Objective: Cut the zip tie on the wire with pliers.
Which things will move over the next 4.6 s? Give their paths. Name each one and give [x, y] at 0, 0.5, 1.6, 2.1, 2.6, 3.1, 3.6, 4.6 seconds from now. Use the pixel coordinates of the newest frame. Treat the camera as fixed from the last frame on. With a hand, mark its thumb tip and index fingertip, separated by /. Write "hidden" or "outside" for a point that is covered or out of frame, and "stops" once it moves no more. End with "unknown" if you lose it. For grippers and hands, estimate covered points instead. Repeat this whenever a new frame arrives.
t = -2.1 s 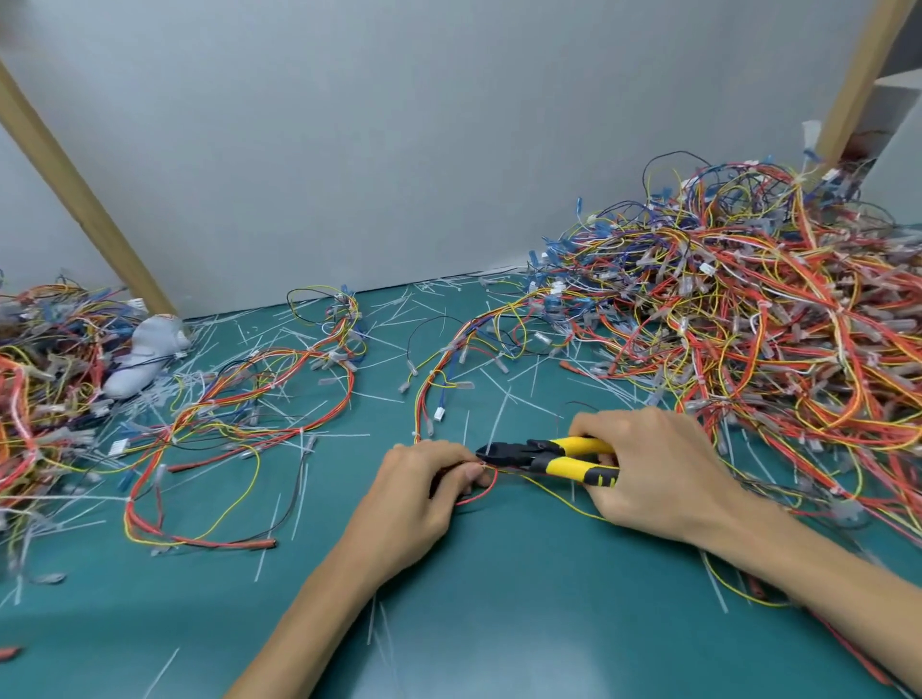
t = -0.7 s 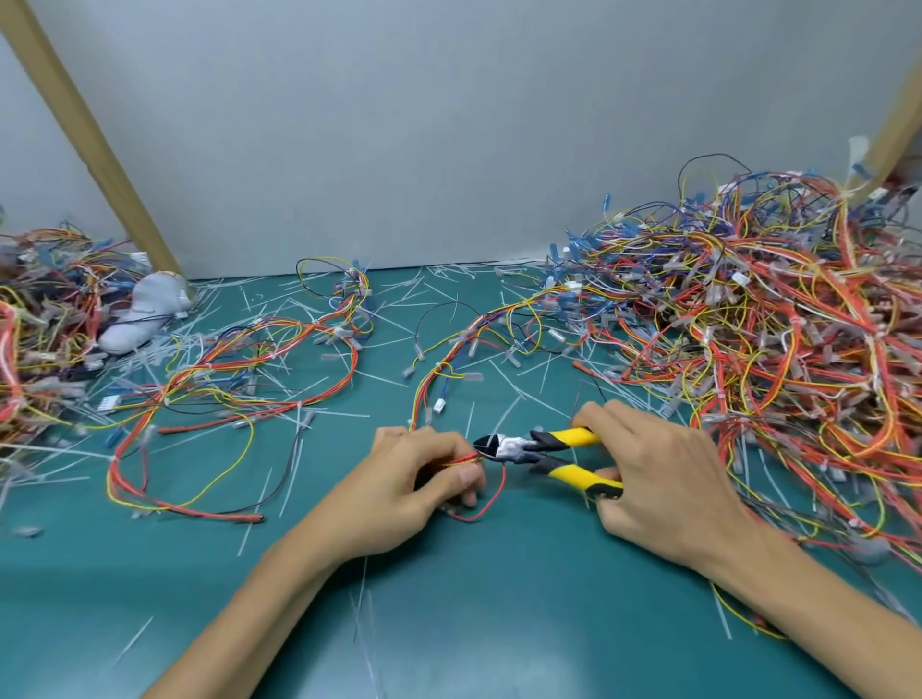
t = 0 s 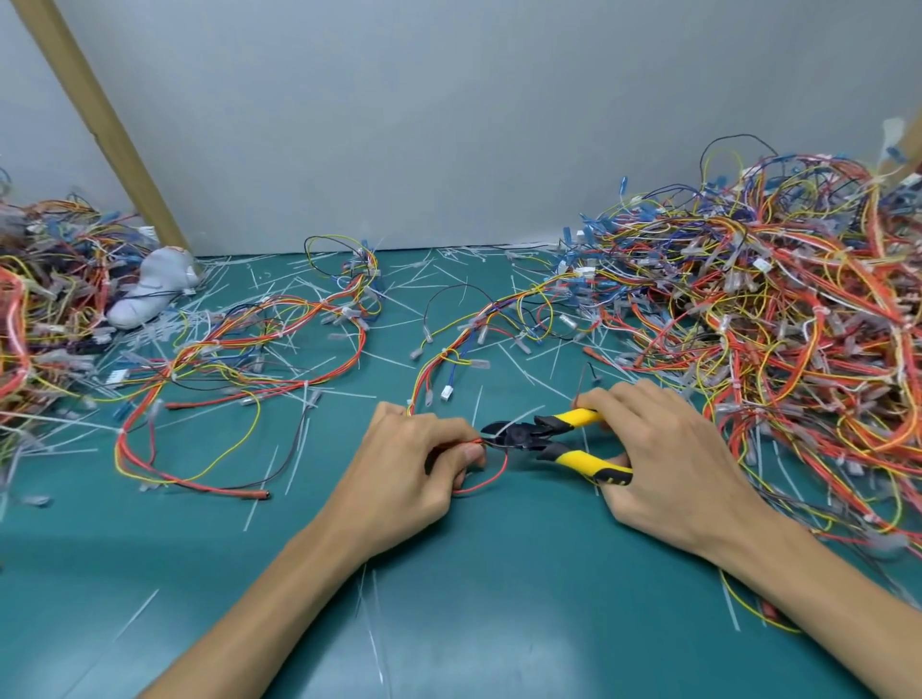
right hand: [609, 470]/[583, 419] [611, 480]/[601, 447] [612, 472]/[590, 420] [617, 466]/[585, 405] [621, 483]/[608, 441] [622, 485]/[605, 443] [628, 479]/[601, 435] [622, 487]/[605, 444]

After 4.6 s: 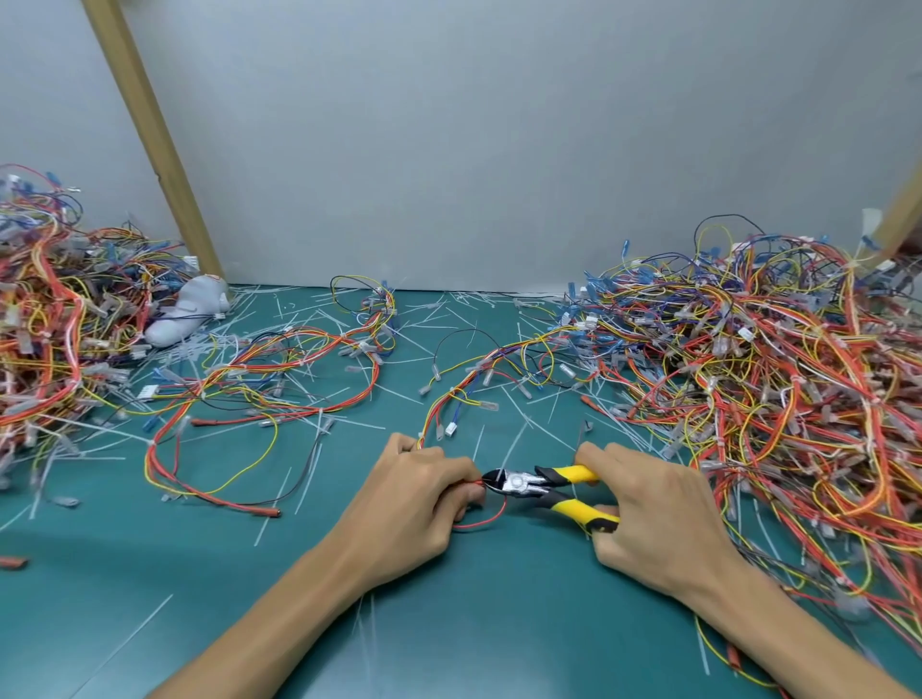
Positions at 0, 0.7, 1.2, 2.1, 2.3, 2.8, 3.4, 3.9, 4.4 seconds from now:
yellow and black cutting pliers: [553, 490] [551, 487] [554, 493] [555, 493] [556, 494] [562, 484] [639, 415] [639, 417] [686, 396]
multicolored wire harness: [428, 425] [425, 426] [425, 428] [428, 428] [429, 428] [425, 424] [479, 510] [477, 482] [497, 397]
left hand: [476, 480]/[476, 503] [476, 479]/[474, 500] [477, 484]/[477, 502] [478, 484]/[476, 502] [477, 485]/[474, 504] [474, 479]/[479, 495] [427, 612]/[468, 633] [527, 373]/[518, 364] [537, 266]/[553, 266]
right hand: [608, 532]/[594, 490] [606, 525]/[584, 480] [609, 530]/[592, 493] [606, 531]/[592, 496] [604, 529]/[594, 495] [599, 516]/[602, 494] [632, 464]/[655, 460] [629, 460]/[650, 456] [653, 443]/[647, 431]

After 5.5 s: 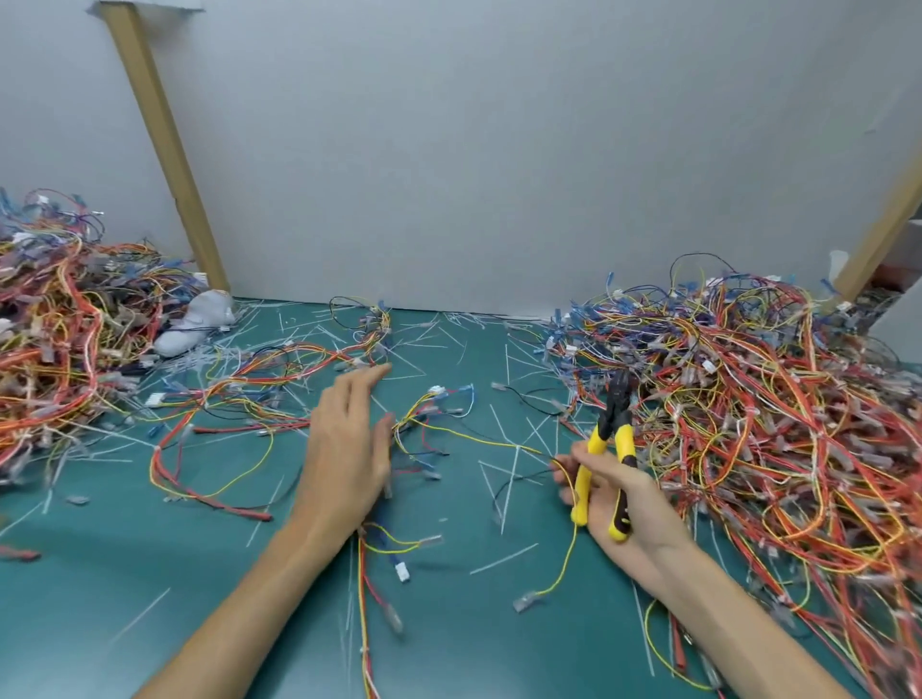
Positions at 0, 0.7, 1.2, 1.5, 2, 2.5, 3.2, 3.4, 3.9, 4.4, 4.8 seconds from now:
yellow and black cutting pliers: [609, 444] [575, 452] [540, 481] [529, 485] [530, 488] [540, 481] stops
multicolored wire harness: [363, 530] [365, 579] stops
left hand: [391, 416]/[387, 369] [473, 467]/[468, 486] [460, 456]/[453, 474] [464, 459]/[459, 475] [464, 456]/[460, 467] [470, 454]/[474, 469] [469, 457]/[473, 475] [471, 459]/[473, 475] [470, 457]/[475, 472] stops
right hand: [573, 455]/[571, 452] [533, 478]/[538, 481] [545, 511]/[546, 454] [542, 527]/[540, 462] [527, 516]/[535, 482] [537, 482]/[570, 510] [536, 495]/[557, 515] [534, 500]/[543, 488] [529, 507]/[535, 487] [527, 508]/[540, 496] [528, 508]/[545, 501]

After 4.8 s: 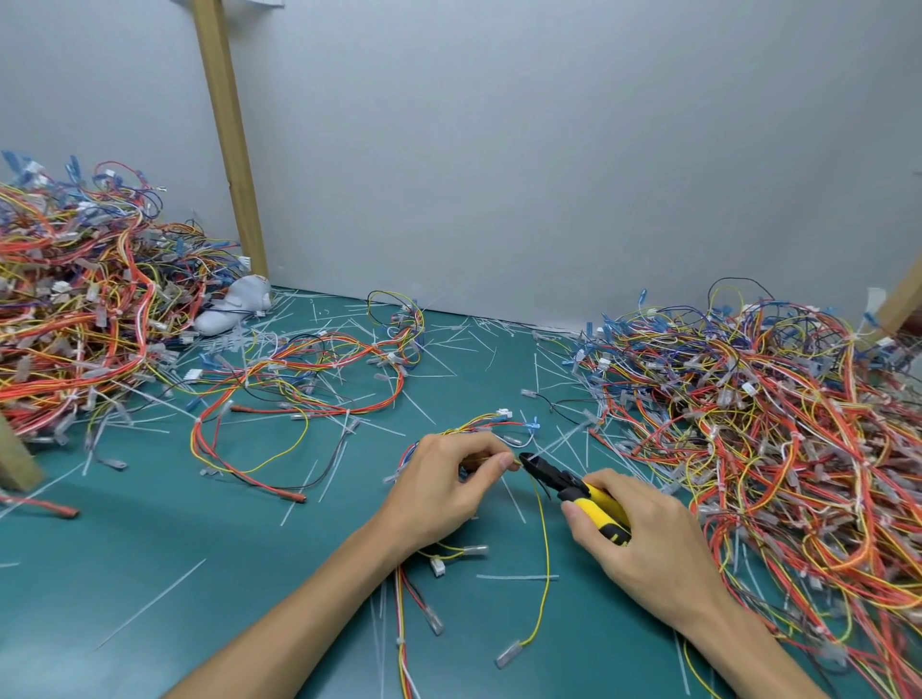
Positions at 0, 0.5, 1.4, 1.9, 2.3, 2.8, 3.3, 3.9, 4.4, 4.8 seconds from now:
left hand: [508, 453]/[517, 468] [510, 454]/[516, 468] [503, 462]/[509, 489] stops
right hand: [569, 512]/[584, 507] [562, 514]/[584, 508] [559, 512]/[584, 490] [566, 527]/[595, 504] [574, 529]/[596, 504] [571, 523]/[599, 509] [572, 521]/[600, 513] [571, 521]/[600, 512] [576, 527]/[603, 516] [576, 530]/[596, 508]

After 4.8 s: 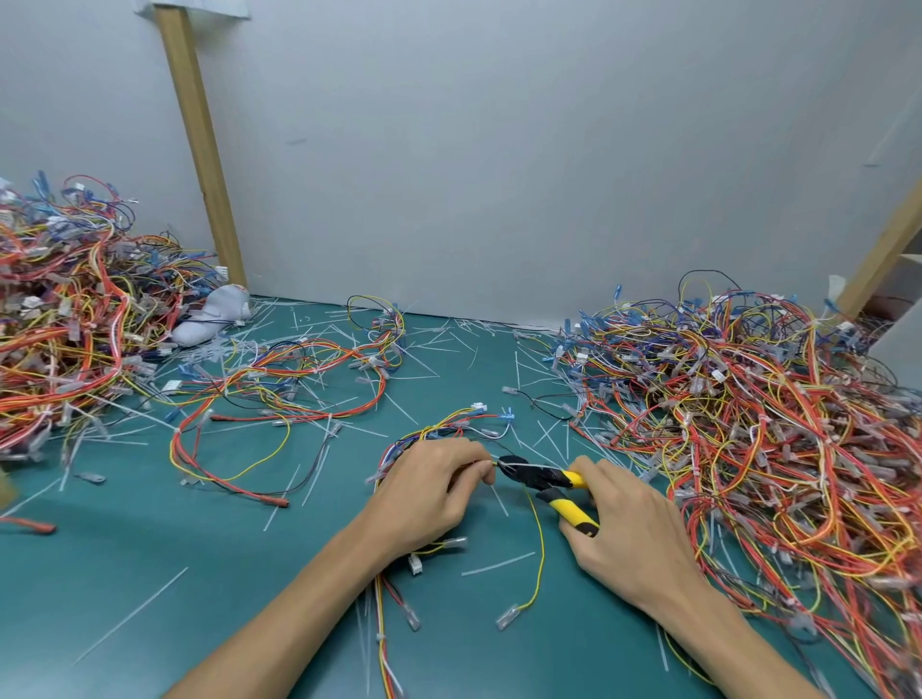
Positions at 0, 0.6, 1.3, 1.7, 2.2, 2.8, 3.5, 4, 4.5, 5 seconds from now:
yellow and black cutting pliers: [556, 490] [557, 495] [551, 488] [554, 491] [555, 499] [553, 499] [551, 498] [579, 455] [574, 475] [575, 477]
multicolored wire harness: [379, 578] [379, 580] [380, 584] [379, 588] [380, 587] [378, 587] [373, 588] [371, 592] [371, 590] [360, 548]
left hand: [481, 461]/[488, 480] [485, 462]/[490, 483] [487, 466]/[489, 485] [487, 466]/[494, 489] [491, 469]/[496, 493] [487, 468]/[494, 493] [484, 469]/[491, 496] [485, 467]/[489, 483] [485, 453]/[493, 460] [402, 423]/[401, 419]
right hand: [556, 519]/[574, 496] [561, 517]/[589, 511] [557, 523]/[563, 478] [564, 520]/[566, 479] [573, 527]/[583, 509] [586, 534]/[587, 510] [586, 536]/[588, 513] [564, 486]/[599, 456] [563, 486]/[572, 450] [563, 490]/[563, 452]

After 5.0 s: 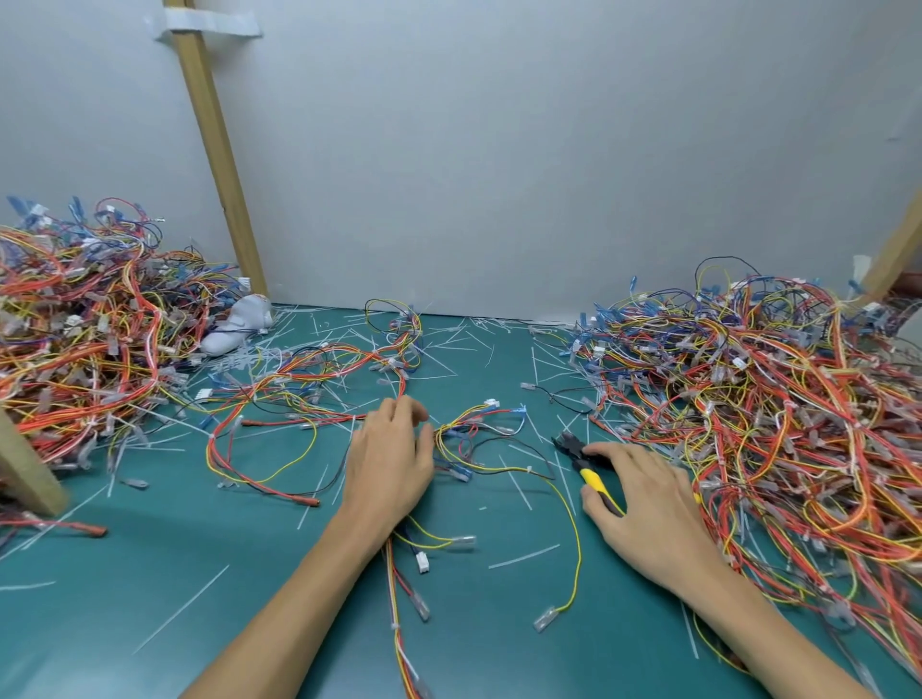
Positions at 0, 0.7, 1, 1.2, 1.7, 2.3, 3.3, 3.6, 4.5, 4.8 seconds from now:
multicolored wire harness: [389, 545] [386, 537] [405, 497] [437, 464] [478, 369] [503, 380] [502, 389] [501, 389] [530, 395] [554, 403]
left hand: [424, 423]/[423, 418] [432, 429]/[435, 428] [439, 393]/[452, 401] [451, 346]/[471, 349] [494, 277]/[514, 238] [478, 276]/[473, 258] [483, 300]/[512, 329] [488, 305]/[514, 336] [510, 329]/[547, 389] [491, 322]/[552, 371]
right hand: [586, 483]/[584, 446] [586, 484]/[586, 448] [577, 455]/[572, 436] [528, 375]/[514, 346] [496, 246]/[468, 240] [531, 269]/[503, 253] [528, 278]/[502, 258] [528, 277]/[502, 258] [554, 267]/[527, 243] [552, 284]/[534, 260]

